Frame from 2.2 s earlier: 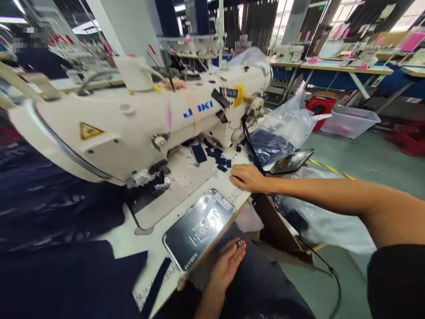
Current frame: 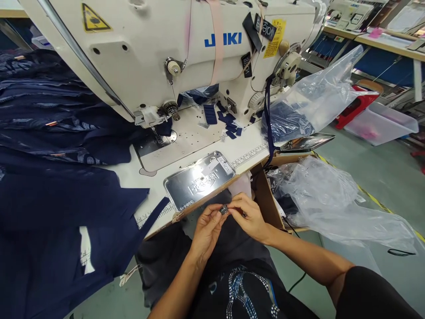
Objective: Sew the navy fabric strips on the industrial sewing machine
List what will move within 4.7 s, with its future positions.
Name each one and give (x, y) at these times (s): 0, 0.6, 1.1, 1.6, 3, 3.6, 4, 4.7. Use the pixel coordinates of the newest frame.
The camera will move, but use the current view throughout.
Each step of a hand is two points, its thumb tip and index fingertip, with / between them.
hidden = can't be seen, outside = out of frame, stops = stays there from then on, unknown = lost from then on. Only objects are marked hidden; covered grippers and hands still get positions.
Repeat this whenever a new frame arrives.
metal bobbin case: (224, 210) (228, 220) (227, 220) (224, 216) (218, 212) (214, 213) (218, 217) (217, 222)
left hand: (223, 213)/(222, 207) (225, 223)/(225, 216) (225, 223)/(225, 217) (221, 218)/(222, 215) (219, 216)/(214, 214) (213, 214)/(210, 210) (217, 217)/(217, 209) (222, 225)/(219, 215)
right hand: (231, 209)/(226, 210) (233, 223)/(235, 225) (233, 223)/(234, 227) (229, 217)/(232, 217) (224, 218)/(230, 221) (226, 218)/(223, 206) (225, 215)/(221, 207) (218, 221)/(216, 215)

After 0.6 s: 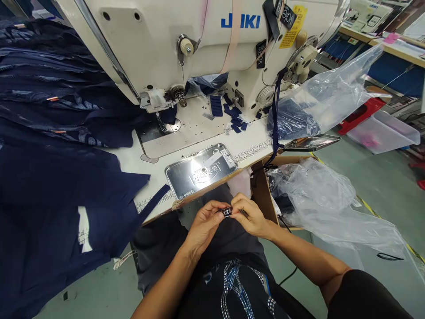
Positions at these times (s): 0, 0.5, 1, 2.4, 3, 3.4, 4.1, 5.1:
metal bobbin case: (227, 212) (226, 212) (223, 208) (217, 204) (213, 205) (217, 209) (215, 213) (204, 216)
small silver bobbin: hidden hidden hidden (221, 212) (223, 210) (219, 210) (216, 213) (204, 216)
left hand: (224, 215)/(224, 208) (223, 214)/(224, 209) (220, 210)/(221, 206) (217, 208)/(213, 206) (211, 205)/(208, 202) (216, 209)/(216, 202) (220, 217)/(218, 207) (208, 216)/(207, 209)
right hand: (232, 215)/(234, 217) (231, 215)/(233, 219) (228, 209)/(231, 209) (223, 210)/(228, 213) (225, 210)/(222, 198) (223, 208)/(220, 200) (216, 213)/(214, 207) (219, 202)/(222, 207)

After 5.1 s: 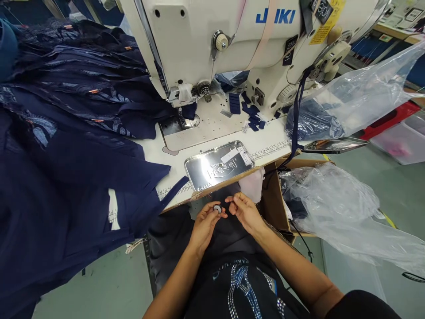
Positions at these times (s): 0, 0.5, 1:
metal bobbin case: (217, 209) (181, 211) (199, 212)
small silver bobbin: (217, 209) (208, 210) (199, 212)
left hand: (221, 209)/(220, 204) (183, 208)/(179, 207) (201, 215)/(202, 206)

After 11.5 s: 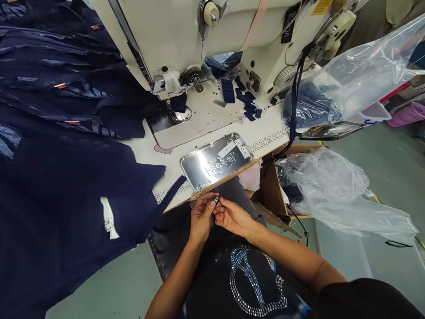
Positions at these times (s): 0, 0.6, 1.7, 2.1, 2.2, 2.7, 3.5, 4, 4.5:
metal bobbin case: (216, 200) (210, 198) (214, 204) (214, 207) (214, 208) (212, 212) (212, 215) (204, 208) (202, 214)
small silver bobbin: hidden hidden hidden hidden hidden (212, 212) (212, 214) (204, 208) (202, 214)
left hand: (215, 201)/(212, 195) (209, 200)/(206, 196) (212, 206)/(212, 202) (211, 207)/(212, 205) (211, 208)/(212, 206) (209, 210)/(211, 206) (211, 213)/(214, 209) (204, 208)/(204, 203) (201, 212)/(203, 207)
right hand: (218, 197)/(217, 206) (215, 204)/(213, 210) (212, 207)/(218, 214) (210, 210)/(222, 212) (210, 211)/(222, 212) (209, 212)/(219, 213) (210, 215)/(217, 215) (213, 207)/(208, 213) (207, 220)/(205, 225)

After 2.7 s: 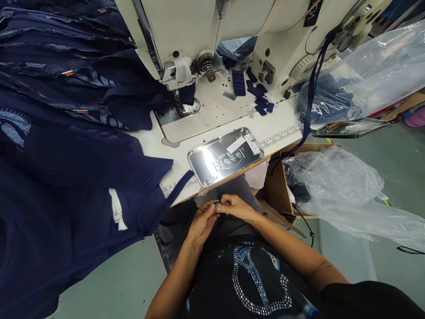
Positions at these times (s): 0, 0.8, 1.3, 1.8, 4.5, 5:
metal bobbin case: (218, 207) (217, 211) (210, 203) (207, 210) (190, 216) (201, 213)
small silver bobbin: (218, 207) (217, 210) (210, 203) (207, 210) (190, 216) (201, 213)
left hand: (215, 206)/(217, 202) (216, 209)/(219, 205) (210, 204)/(209, 198) (207, 207)/(208, 202) (194, 218)/(194, 210) (205, 212)/(204, 208)
right hand: (215, 208)/(224, 208) (216, 210)/(223, 211) (218, 202)/(213, 209) (212, 215)/(210, 220) unknown

